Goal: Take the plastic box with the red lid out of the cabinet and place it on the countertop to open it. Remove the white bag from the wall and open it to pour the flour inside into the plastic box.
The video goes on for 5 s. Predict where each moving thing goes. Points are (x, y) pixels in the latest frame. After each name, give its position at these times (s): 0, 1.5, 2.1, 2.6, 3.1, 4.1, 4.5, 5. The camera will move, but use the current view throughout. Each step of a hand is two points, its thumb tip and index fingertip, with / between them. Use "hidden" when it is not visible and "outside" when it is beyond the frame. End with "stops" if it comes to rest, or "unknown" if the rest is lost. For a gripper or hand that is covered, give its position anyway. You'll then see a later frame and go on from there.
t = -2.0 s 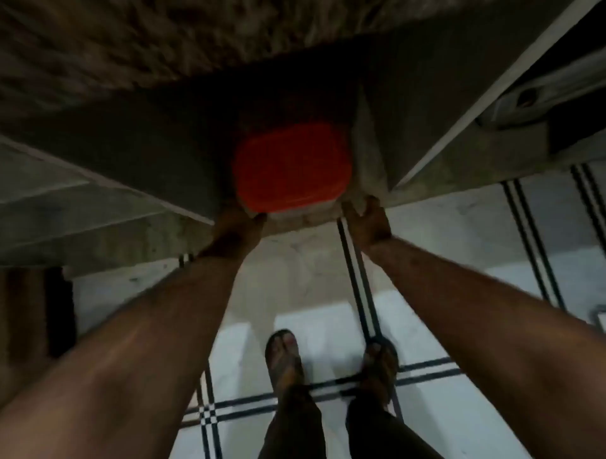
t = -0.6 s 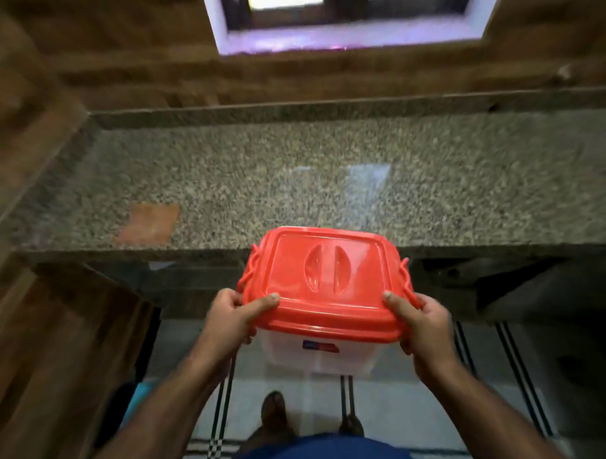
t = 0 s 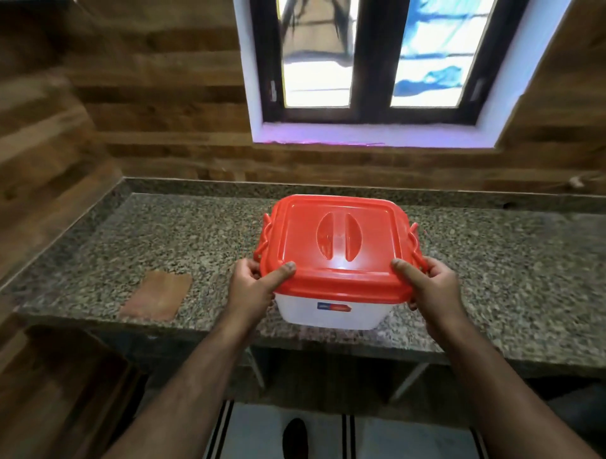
clear plastic box: (335, 305) (341, 272) (340, 268) (345, 263) (346, 225) (346, 226) (356, 233) (356, 233)
red plastic lid: (339, 246) (344, 225) (343, 218) (349, 195) (433, 124) (439, 256) (424, 276) (424, 276)
left hand: (293, 265)/(270, 269) (285, 232)/(295, 236) (288, 204)/(301, 218) (286, 193)/(299, 214) (390, 241)/(374, 237) (394, 245)/(365, 243) (344, 174)/(333, 185) (119, 6)/outside
right hand: (395, 261)/(405, 257) (414, 225)/(398, 238) (380, 211)/(394, 220) (384, 180)/(402, 172) (438, 141)/(473, 127) (421, 269)/(427, 261) (363, 154)/(363, 152) (164, 17)/(159, 7)

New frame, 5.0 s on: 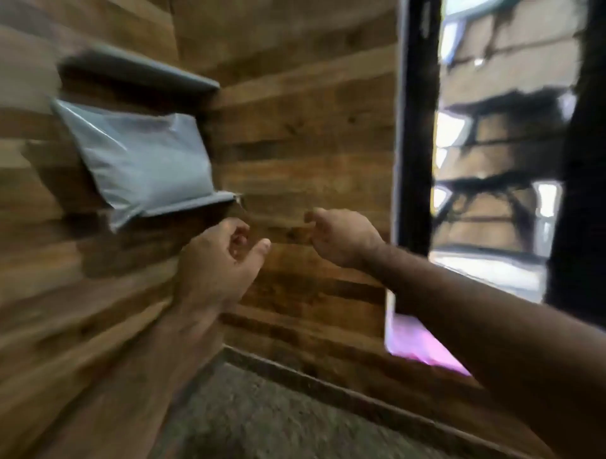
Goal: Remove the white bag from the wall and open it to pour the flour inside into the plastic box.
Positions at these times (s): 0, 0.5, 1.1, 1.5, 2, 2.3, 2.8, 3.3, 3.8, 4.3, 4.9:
white zip bag: (142, 161) (126, 161) (119, 144) (181, 255) outside outside outside outside outside outside outside
left hand: (269, 238)/(254, 227) (91, 115)/(59, 98) (89, 72)/(89, 80) (172, 178)/(170, 188) outside outside outside outside outside outside outside
right hand: (312, 234)/(309, 221) (167, 122)/(155, 96) (171, 99)/(171, 104) (259, 188)/(255, 194) outside outside outside outside outside (392, 409)/(409, 424) outside

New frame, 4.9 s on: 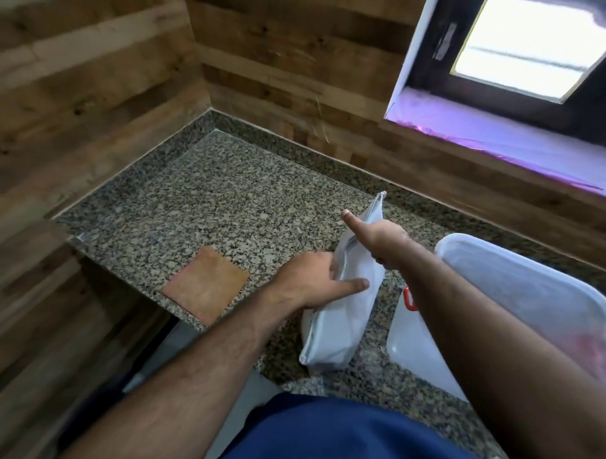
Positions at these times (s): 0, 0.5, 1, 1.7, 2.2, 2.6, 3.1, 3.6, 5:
white zip bag: (345, 293) (347, 295) (343, 262) (399, 124) (488, 131) (529, 189) (577, 227) (594, 249) (562, 303)
left hand: (362, 280)/(332, 281) (350, 281)/(334, 289) (317, 233)/(310, 268) (286, 72)/(279, 106) outside/(367, 17) outside/(498, 16) outside outside outside/(583, 222)
right hand: (343, 207)/(371, 249) (354, 233)/(365, 251) (348, 199)/(361, 222) outside/(437, 3) outside outside outside outside/(595, 288) outside

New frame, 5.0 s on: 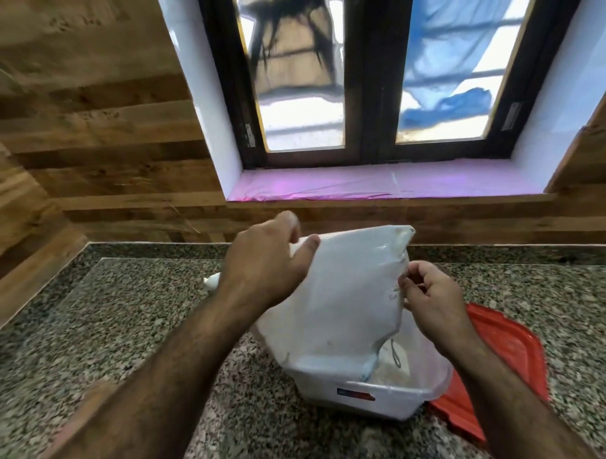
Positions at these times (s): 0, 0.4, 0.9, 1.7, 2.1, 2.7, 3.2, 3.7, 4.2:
white zip bag: (331, 298) (329, 298) (346, 299) (338, 297) (341, 298) (344, 299) (344, 295) (342, 294) (352, 308)
left hand: (315, 232)/(293, 241) (208, 250)/(216, 282) (249, 227)/(242, 266) (260, 211)/(241, 250) (256, 213)/(237, 252) (264, 193)/(249, 232) (239, 205)/(231, 178) (222, 232)/(245, 207) (352, 261)/(315, 172)
right hand: (400, 274)/(394, 273) (403, 280)/(398, 276) (427, 294)/(423, 253) (366, 326)/(366, 221) (378, 312)/(377, 256) (354, 271)/(347, 241) (358, 236)/(375, 247) (362, 230)/(386, 246) (347, 238)/(372, 249)

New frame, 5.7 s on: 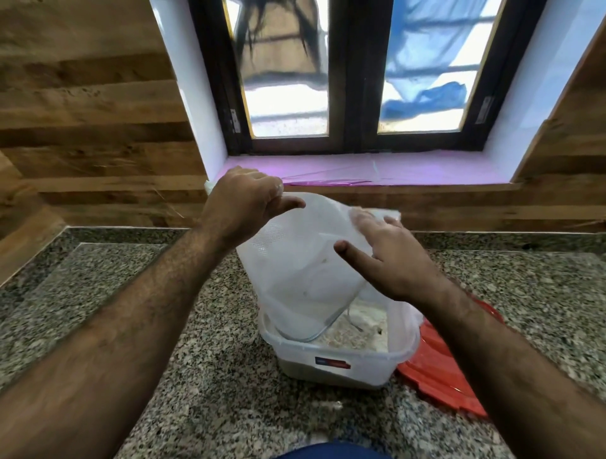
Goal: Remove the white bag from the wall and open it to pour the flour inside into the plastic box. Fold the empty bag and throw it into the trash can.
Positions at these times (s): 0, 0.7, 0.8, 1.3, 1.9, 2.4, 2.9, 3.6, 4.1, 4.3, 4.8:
white zip bag: (305, 260) (311, 234) (309, 233) (310, 233) (310, 232) (285, 229) (277, 225) (174, 337) (181, 345) (184, 349) (188, 350)
left hand: (302, 200)/(264, 205) (276, 173)/(236, 191) (280, 173)/(239, 190) (274, 170)/(238, 192) (236, 169)/(211, 202) (188, 196)/(203, 218) (204, 225)/(211, 247) (149, 319)/(151, 331) (176, 336)/(183, 308) (195, 326)/(203, 295) (186, 359)/(202, 301)
right hand: (337, 240)/(356, 201) (412, 188)/(393, 186) (408, 186)/(394, 195) (440, 206)/(382, 210) (424, 211)/(395, 217) (407, 190)/(368, 212) (307, 211)/(317, 176) (196, 314)/(222, 291) (179, 351)/(197, 318) (167, 380)/(193, 328) (171, 413)/(202, 332)

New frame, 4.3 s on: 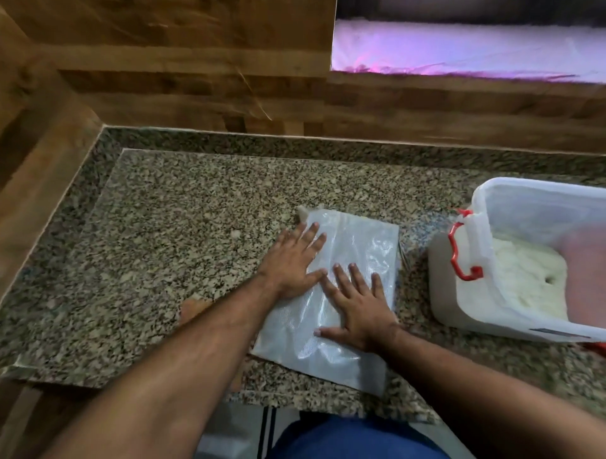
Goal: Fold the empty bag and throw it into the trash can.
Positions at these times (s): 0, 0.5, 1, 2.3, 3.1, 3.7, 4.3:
clear plastic box: (530, 263) (530, 263) (530, 263) (530, 263) (530, 263) (530, 263) (553, 335)
red plastic lid: (595, 348) (595, 348) (595, 348) outside outside (590, 264) (594, 262)
left hand: (327, 269)/(324, 230) (322, 304)/(317, 236) (385, 199)/(389, 196) outside (579, 171)/(518, 168) (535, 241)/(472, 234) (555, 232)/(505, 246)
right hand: (315, 330)/(325, 270) (329, 363)/(331, 274) (412, 259)/(392, 228) outside outside outside outside

